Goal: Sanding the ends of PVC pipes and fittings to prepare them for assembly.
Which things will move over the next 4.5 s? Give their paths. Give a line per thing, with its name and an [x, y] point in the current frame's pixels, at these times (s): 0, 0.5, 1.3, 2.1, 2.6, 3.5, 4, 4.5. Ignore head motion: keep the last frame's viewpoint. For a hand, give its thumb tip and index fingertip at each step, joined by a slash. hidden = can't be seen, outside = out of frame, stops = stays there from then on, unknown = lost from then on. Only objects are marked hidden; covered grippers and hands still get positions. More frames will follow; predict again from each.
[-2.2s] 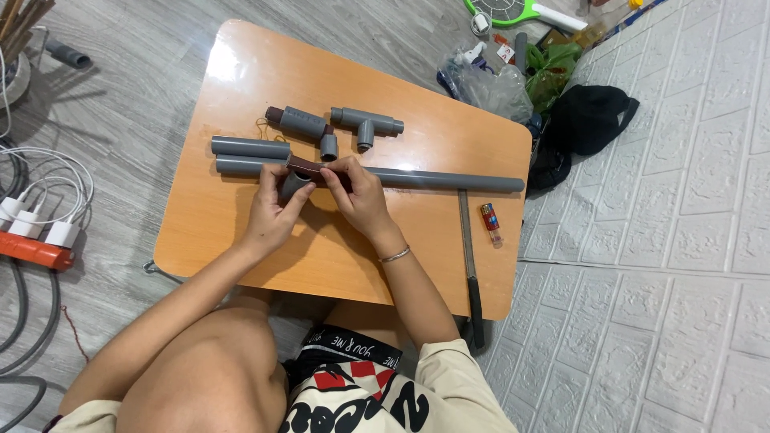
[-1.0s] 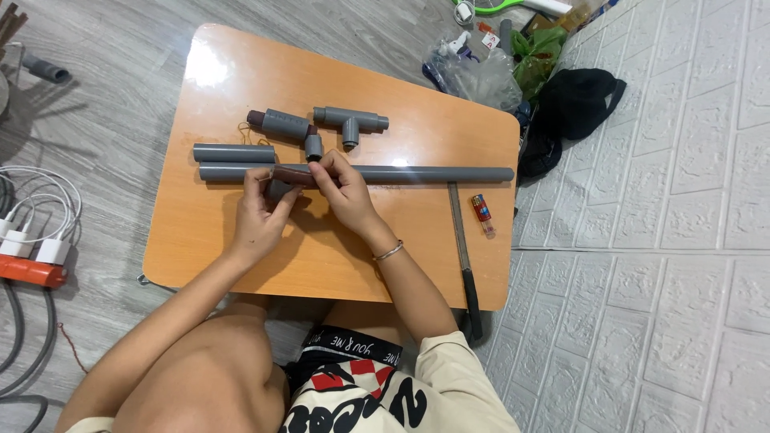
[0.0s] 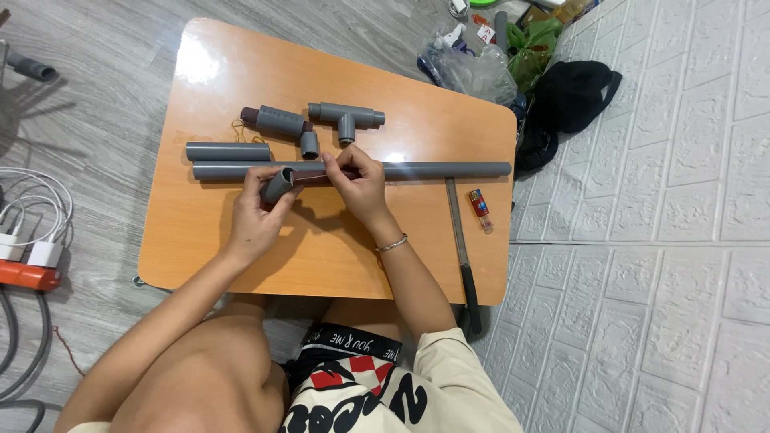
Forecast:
left hand: [295, 190]/[280, 172] [301, 194]/[288, 176] [301, 193]/[286, 176] [302, 195]/[288, 177] [297, 192]/[281, 175] [306, 195]/[294, 177] stops

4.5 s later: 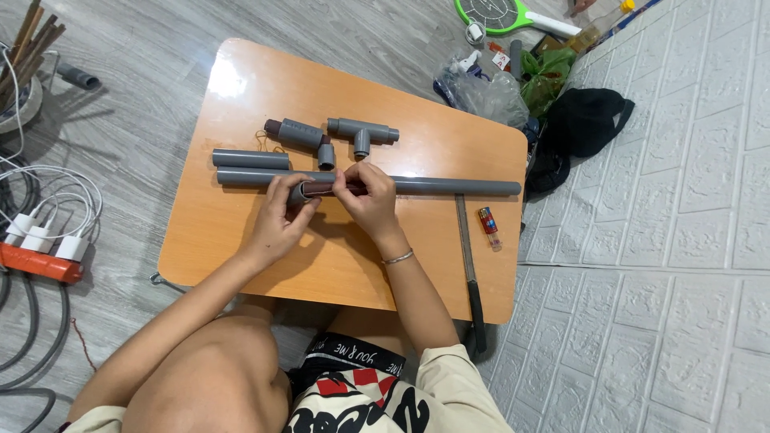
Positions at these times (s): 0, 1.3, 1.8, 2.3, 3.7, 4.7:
short gray PVC pipe piece: [298, 194] [296, 199] [296, 200] [306, 202] [309, 212] [301, 197]
rolled maroon sandpaper: [327, 188] [328, 186] [327, 189] [350, 177] [333, 173] [342, 176]
left hand: [317, 202]/[311, 179] [311, 199]/[317, 185] [306, 197]/[314, 186] [316, 207]/[321, 191] [324, 217]/[321, 206] [317, 203]/[309, 178]
right hand: [338, 169]/[344, 184] [321, 193]/[326, 176] [319, 198]/[324, 181] [344, 182]/[349, 168] [332, 172]/[334, 160] [337, 169]/[343, 161]

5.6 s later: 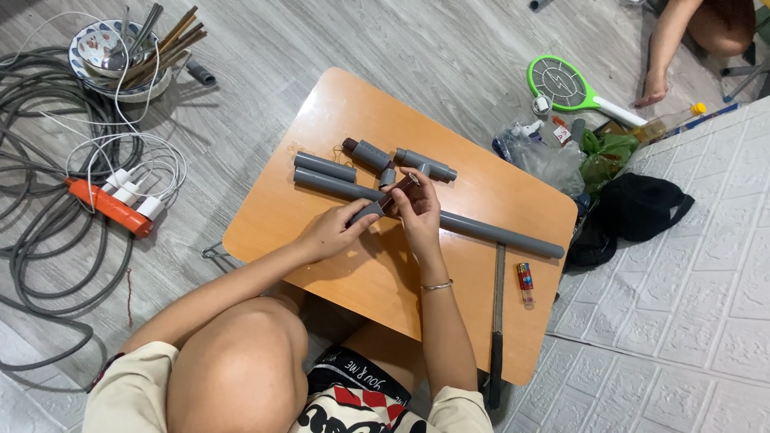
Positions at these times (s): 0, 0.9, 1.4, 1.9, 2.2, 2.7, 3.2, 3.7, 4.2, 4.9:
short gray PVC pipe piece: [367, 214] [367, 214] [372, 224] [368, 220] [374, 228] [374, 223] [369, 233] [377, 214] [372, 227] [372, 232]
rolled maroon sandpaper: [399, 191] [400, 196] [402, 201] [404, 200] [408, 203] [414, 210] [410, 206] [417, 202] [409, 201] [409, 206]
left hand: [375, 216]/[377, 213] [371, 213]/[373, 217] [379, 229]/[381, 212] [364, 209]/[377, 228] [381, 219]/[374, 242] [374, 212]/[388, 227] [372, 221]/[385, 237] [383, 213]/[383, 220] [375, 210]/[381, 233] [375, 214]/[386, 236]
right hand: [397, 190]/[404, 168] [403, 193]/[402, 180] [400, 195]/[400, 186] [412, 193]/[409, 185] [409, 192]/[406, 183] [421, 209]/[418, 202] [422, 193]/[417, 186] [420, 198]/[419, 190] [422, 188]/[418, 178] [420, 191]/[412, 185]

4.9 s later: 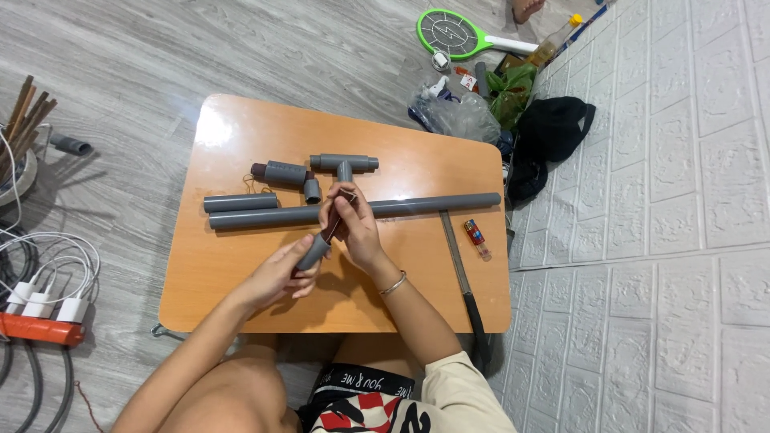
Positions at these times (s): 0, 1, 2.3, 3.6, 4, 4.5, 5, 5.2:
short gray PVC pipe piece: [312, 253] [297, 251] [292, 258] [289, 255] stops
rolled maroon sandpaper: [337, 215] [331, 195] [313, 214] [323, 207] [315, 214] [319, 214] [328, 209] [313, 217]
left hand: [307, 235]/[328, 250] [290, 235]/[310, 252] [288, 245]/[308, 251] [284, 239]/[296, 256] [286, 244]/[303, 238] stops
right hand: [341, 197]/[332, 194] [340, 186]/[345, 157] [316, 207]/[307, 177] [325, 199]/[331, 169] [320, 210]/[323, 177] [325, 209]/[322, 188] [329, 209]/[331, 191] [314, 217]/[313, 198]

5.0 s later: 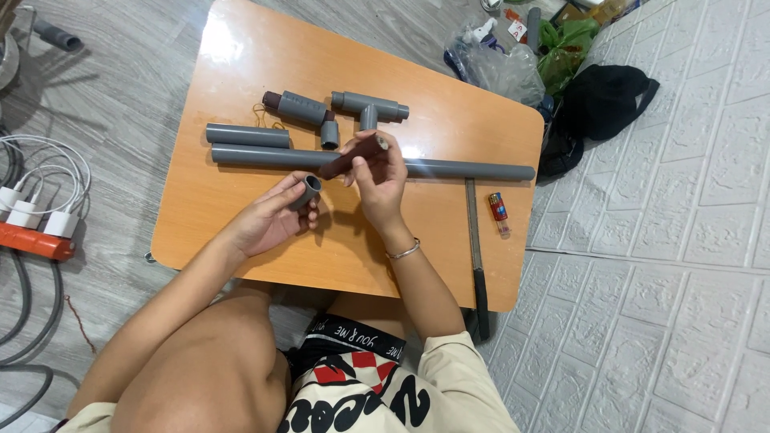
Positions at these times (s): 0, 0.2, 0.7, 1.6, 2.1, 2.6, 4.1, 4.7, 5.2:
short gray PVC pipe piece: [303, 192] [303, 195] [301, 194] [277, 179] [282, 181] [281, 180] [287, 181] [299, 189] [299, 187]
rolled maroon sandpaper: [354, 156] [335, 163] [336, 164] [323, 186] [327, 188] [340, 171] [342, 163] [331, 150] [353, 147]
left hand: [299, 188]/[314, 181] [300, 186]/[314, 181] [299, 185]/[309, 182] [266, 162]/[295, 175] [271, 166]/[300, 178] [272, 166]/[300, 179] [284, 167]/[306, 185] [298, 192]/[308, 188] [307, 206]/[310, 181]
right hand: [355, 156]/[359, 136] [337, 164]/[338, 141] [337, 163]/[340, 143] [316, 196]/[322, 197] [324, 195]/[330, 197] [342, 170]/[346, 160] [344, 160]/[343, 114] [342, 153]/[341, 117] [353, 149]/[361, 108]

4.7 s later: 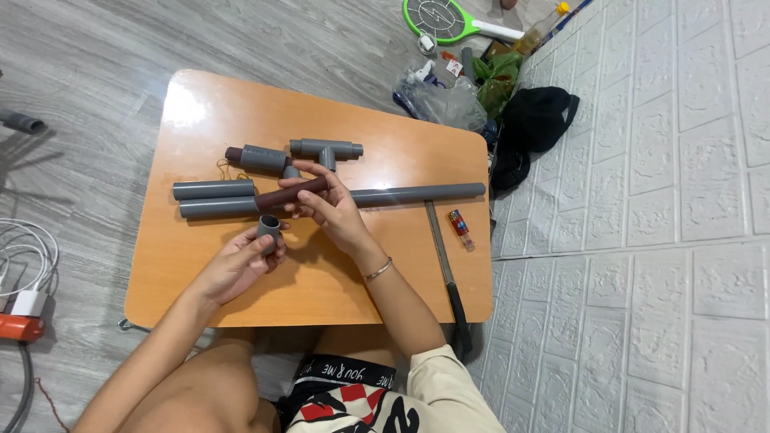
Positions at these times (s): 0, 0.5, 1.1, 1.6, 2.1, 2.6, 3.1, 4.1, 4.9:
rolled maroon sandpaper: [292, 194] [312, 188] [293, 203] [288, 205] [291, 204] [290, 204] [298, 193] [280, 210] [280, 218]
right hand: [303, 195]/[298, 163] [313, 190]/[315, 153] [297, 201]/[299, 171] [297, 197]/[297, 170] [298, 197]/[304, 161] [300, 194]/[305, 157] [307, 188]/[306, 161] [289, 200]/[283, 175] [280, 216]/[289, 202]

